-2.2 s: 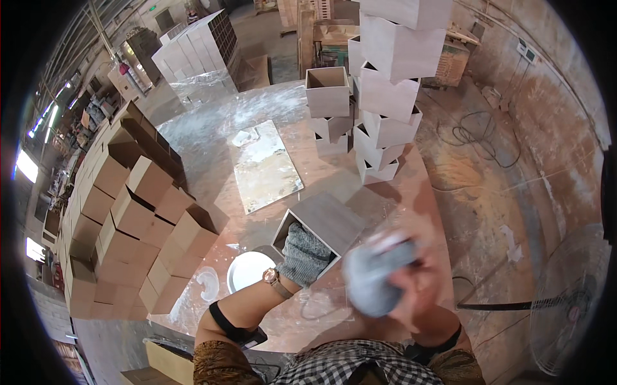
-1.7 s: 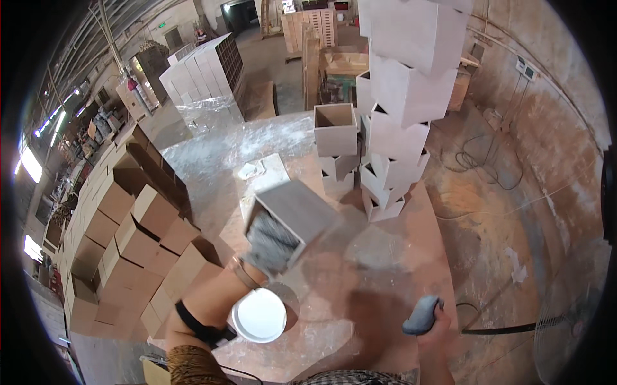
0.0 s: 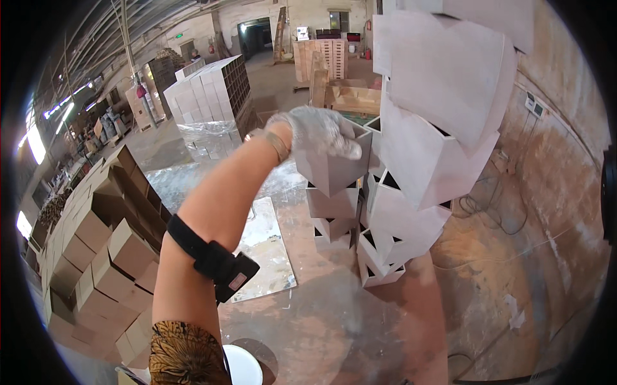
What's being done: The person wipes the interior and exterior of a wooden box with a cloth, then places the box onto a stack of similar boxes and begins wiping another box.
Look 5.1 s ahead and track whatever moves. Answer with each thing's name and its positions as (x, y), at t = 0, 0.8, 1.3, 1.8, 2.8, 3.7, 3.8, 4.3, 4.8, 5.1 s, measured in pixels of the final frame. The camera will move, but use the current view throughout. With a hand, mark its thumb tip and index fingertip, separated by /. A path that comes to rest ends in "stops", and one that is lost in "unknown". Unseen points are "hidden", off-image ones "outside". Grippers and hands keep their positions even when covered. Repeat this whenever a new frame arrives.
brown wooden box: (130, 250) (130, 250) (130, 250) (130, 250) (130, 250) (140, 266) (152, 300) outside outside outside
blue-gray cloth: hidden hidden outside outside outside outside outside outside outside (257, 372)
left hand: (359, 155)/(348, 143) (350, 168)/(345, 150) (287, 183)/(279, 165) (179, 356)/(176, 347) (132, 298)/(130, 282) (138, 280)/(139, 268) (147, 322)/(148, 309) outside outside outside
right hand: (407, 383)/(402, 383) outside/(401, 380) (413, 381)/(406, 380) (382, 379)/(376, 373) outside/(342, 384) outside outside outside/(324, 383) (272, 380)/(273, 375) (256, 371)/(258, 362)

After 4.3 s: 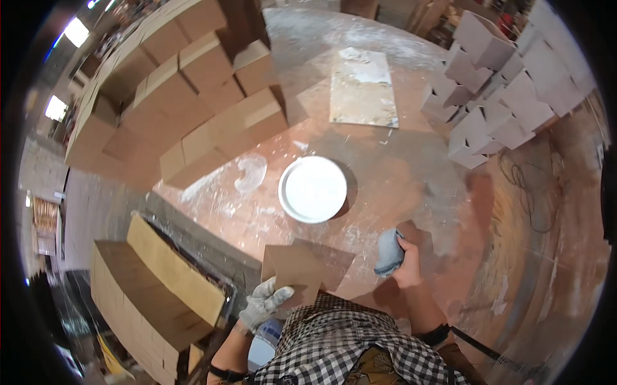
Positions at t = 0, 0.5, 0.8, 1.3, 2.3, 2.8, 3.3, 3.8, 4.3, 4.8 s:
brown wooden box: (292, 274) (287, 275) (291, 273) (302, 262) (303, 262) (304, 258) (314, 263) (313, 273) (311, 276) (309, 277)
blue-gray cloth: (389, 252) (363, 219) (339, 197) (363, 201) (347, 198) (353, 201) (341, 248) (322, 287) (344, 278) (334, 300)
left hand: (289, 290)/(294, 279) (286, 288)/(286, 275) (293, 290)/(293, 276) (306, 272)/(311, 258) (307, 263)/(309, 243) (316, 263)/(315, 241) (316, 268)/(319, 249) (322, 279)/(324, 260) (312, 283)/(315, 265) unknown
right hand: (400, 236)/(393, 232) (358, 206)/(357, 204) (340, 195)/(344, 186) (355, 187)/(354, 185) (344, 190)/(346, 182) (348, 187)/(346, 185) (340, 238)/(341, 233) (328, 290)/(318, 280) (349, 280)/(344, 271) (333, 298)/(323, 286)

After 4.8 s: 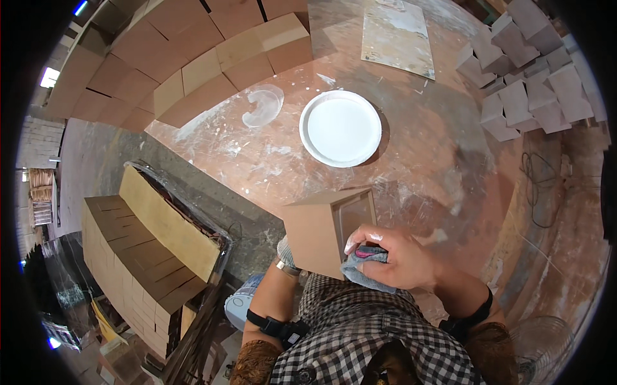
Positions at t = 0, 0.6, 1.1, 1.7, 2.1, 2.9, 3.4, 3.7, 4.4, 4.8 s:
brown wooden box: (324, 236) (323, 237) (329, 247) (336, 233) (342, 235) (331, 231) (320, 222) (310, 222) (319, 212) (314, 213)
blue-gray cloth: (366, 269) (376, 255) (375, 268) (383, 265) (397, 241) (379, 214) (399, 177) (363, 143) (372, 152) (326, 186)
right hand: (365, 265)/(354, 249) (389, 259)/(379, 250) (384, 272)/(374, 259) (393, 265)/(385, 253) (404, 244)/(400, 232) (382, 197)/(382, 187) (396, 165)/(397, 157) (360, 133)/(364, 121) (369, 136)/(375, 128) (330, 176)/(332, 162)

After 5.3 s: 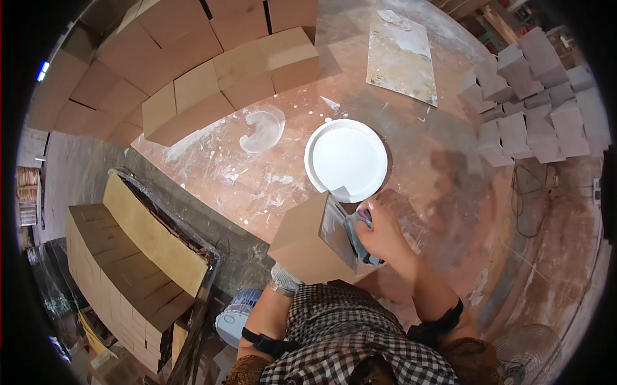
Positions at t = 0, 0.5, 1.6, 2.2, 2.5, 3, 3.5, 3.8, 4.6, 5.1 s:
blue-gray cloth: (362, 236) (393, 269) (465, 270) (487, 255) (481, 331) (500, 285) (504, 254) (448, 349) (494, 327) (447, 342)
left hand: (323, 253)/(320, 232) (332, 240)/(328, 218) unknown
right hand: (361, 220)/(364, 209) (391, 252)/(389, 241) (484, 244)/(485, 222) (504, 231)/(502, 210) (498, 306)/(517, 298) (492, 278)/(520, 275) (503, 252)/(516, 233) (460, 340)/(459, 350) (490, 325)/(514, 308) (460, 345)/(452, 354)

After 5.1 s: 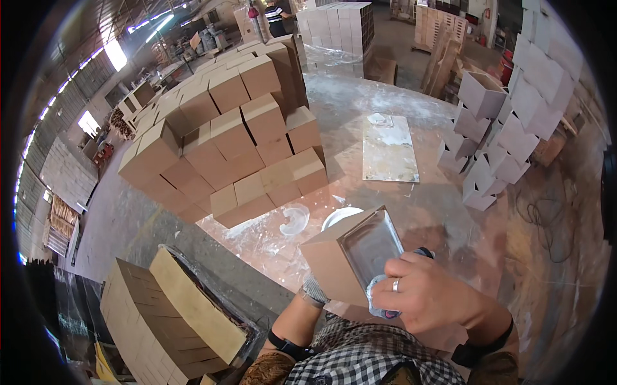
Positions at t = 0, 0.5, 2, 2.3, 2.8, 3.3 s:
blue-gray cloth: (382, 298) (395, 271) (401, 280) (401, 284) (394, 295) (397, 322)
right hand: (402, 308)/(385, 304) (411, 281)/(403, 276) (416, 294)/(405, 287) (413, 300)/(411, 293) (406, 306)/(397, 301) (396, 323)/(396, 316)

